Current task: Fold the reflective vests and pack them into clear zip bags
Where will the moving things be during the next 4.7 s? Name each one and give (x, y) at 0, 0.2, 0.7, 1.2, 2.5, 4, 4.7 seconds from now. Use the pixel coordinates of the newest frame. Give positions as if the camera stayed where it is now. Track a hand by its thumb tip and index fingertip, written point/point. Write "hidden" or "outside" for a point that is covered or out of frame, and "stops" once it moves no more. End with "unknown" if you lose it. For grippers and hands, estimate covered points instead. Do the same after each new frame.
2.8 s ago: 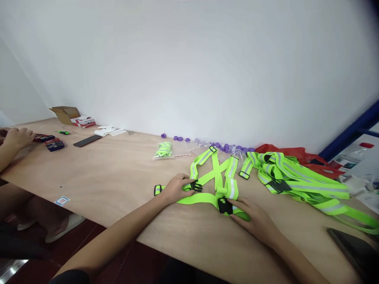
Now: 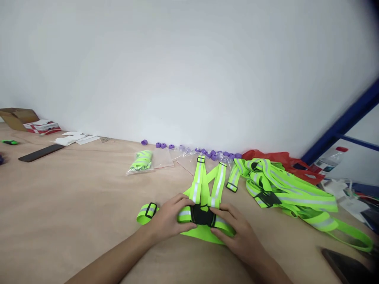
neon green reflective strap vest: (203, 205) (202, 207) (198, 212) (201, 212) (202, 230) (207, 279) (205, 276)
left hand: (196, 224)/(197, 205) (192, 229)/(197, 203) (174, 214)/(177, 202) (153, 225)/(160, 211) (136, 243)/(147, 226) outside/(129, 273) outside
right hand: (213, 224)/(210, 208) (212, 226)/(208, 209) (213, 230)/(208, 214) (256, 260)/(246, 230) (276, 282)/(254, 252) outside outside/(270, 282)

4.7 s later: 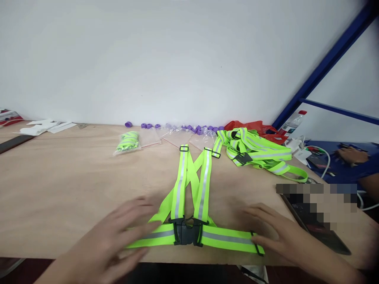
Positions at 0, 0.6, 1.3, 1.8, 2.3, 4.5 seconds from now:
neon green reflective strap vest: (189, 211) (191, 205) (188, 202) (189, 203) (189, 198) (190, 193)
left hand: (146, 250)/(169, 229) (224, 273)/(235, 266) (224, 276)/(226, 275) (223, 279)/(229, 280) (219, 250)/(228, 253) unknown
right hand: (249, 233)/(239, 211) (210, 177)/(217, 181) (199, 191)/(195, 179) (197, 189)/(193, 167) (198, 190)/(194, 169) (205, 149)/(204, 147)

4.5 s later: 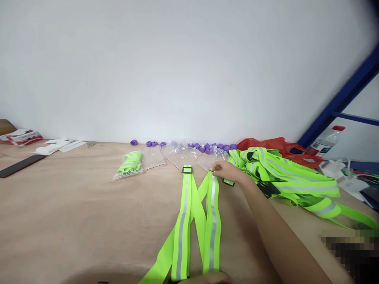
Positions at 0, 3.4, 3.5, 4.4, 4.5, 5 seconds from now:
neon green reflective strap vest: (197, 235) (200, 240) (196, 237) (194, 269) (195, 267) (198, 268)
right hand: (214, 174)/(214, 171) (187, 168)/(185, 163) (191, 170)/(187, 164) outside outside outside

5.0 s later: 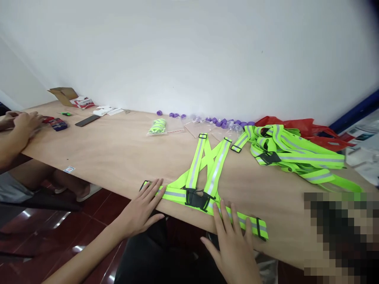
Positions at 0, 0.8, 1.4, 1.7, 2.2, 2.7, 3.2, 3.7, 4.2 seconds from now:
left hand: (164, 213)/(168, 186) (163, 212)/(171, 194) (158, 201)/(164, 182) (143, 196)/(147, 179) (145, 194)/(150, 187) (159, 186)/(158, 175) (158, 191)/(162, 183) (154, 199)/(163, 194) (152, 196)/(159, 193)
right hand: (205, 228)/(212, 202) (260, 232)/(258, 215) (260, 227)/(255, 208) (268, 234)/(269, 214) (262, 230)/(263, 217) (269, 219)/(270, 205) (273, 215)/(267, 203) (284, 213)/(271, 199) (282, 218)/(278, 201)

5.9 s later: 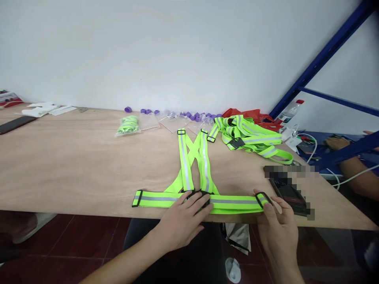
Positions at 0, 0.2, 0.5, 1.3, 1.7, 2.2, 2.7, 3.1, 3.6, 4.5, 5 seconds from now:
left hand: (206, 228)/(215, 206) (209, 232)/(213, 205) (208, 234)/(207, 210) (169, 224)/(180, 219) (175, 212)/(181, 202) (175, 211)/(181, 201) (173, 210)/(180, 204) (166, 214)/(173, 201) (142, 213)/(144, 192) (135, 211)/(145, 190) (158, 200)/(154, 180)
right hand: (265, 199)/(271, 198) (268, 193)/(275, 193) (197, 198)/(201, 194) (173, 210)/(174, 203) (181, 220)/(178, 204) (214, 217)/(208, 205) (193, 211)/(199, 218) (184, 209)/(175, 202) (172, 214)/(178, 208) (178, 210)/(172, 202) (180, 211)/(173, 202)

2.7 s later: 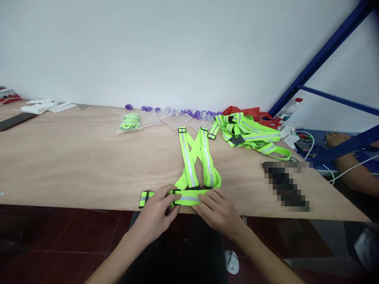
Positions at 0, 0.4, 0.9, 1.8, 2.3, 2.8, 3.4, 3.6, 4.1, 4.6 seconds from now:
left hand: (176, 204)/(182, 198) (169, 207)/(176, 195) (146, 206)/(148, 186) (140, 204)/(148, 185) (162, 193)/(158, 175) (136, 198)/(141, 181) (145, 195)/(142, 193) (145, 192)/(137, 202) (145, 188)/(139, 196) (174, 184)/(165, 198)
right hand: (195, 204)/(201, 211) (186, 203)/(177, 196) (175, 207)/(180, 202) (181, 203)/(175, 197) (183, 205)/(175, 196) (174, 212)/(173, 195) (174, 216)/(168, 197) (174, 217)/(168, 198) (178, 217)/(169, 200) (173, 218)/(174, 198)

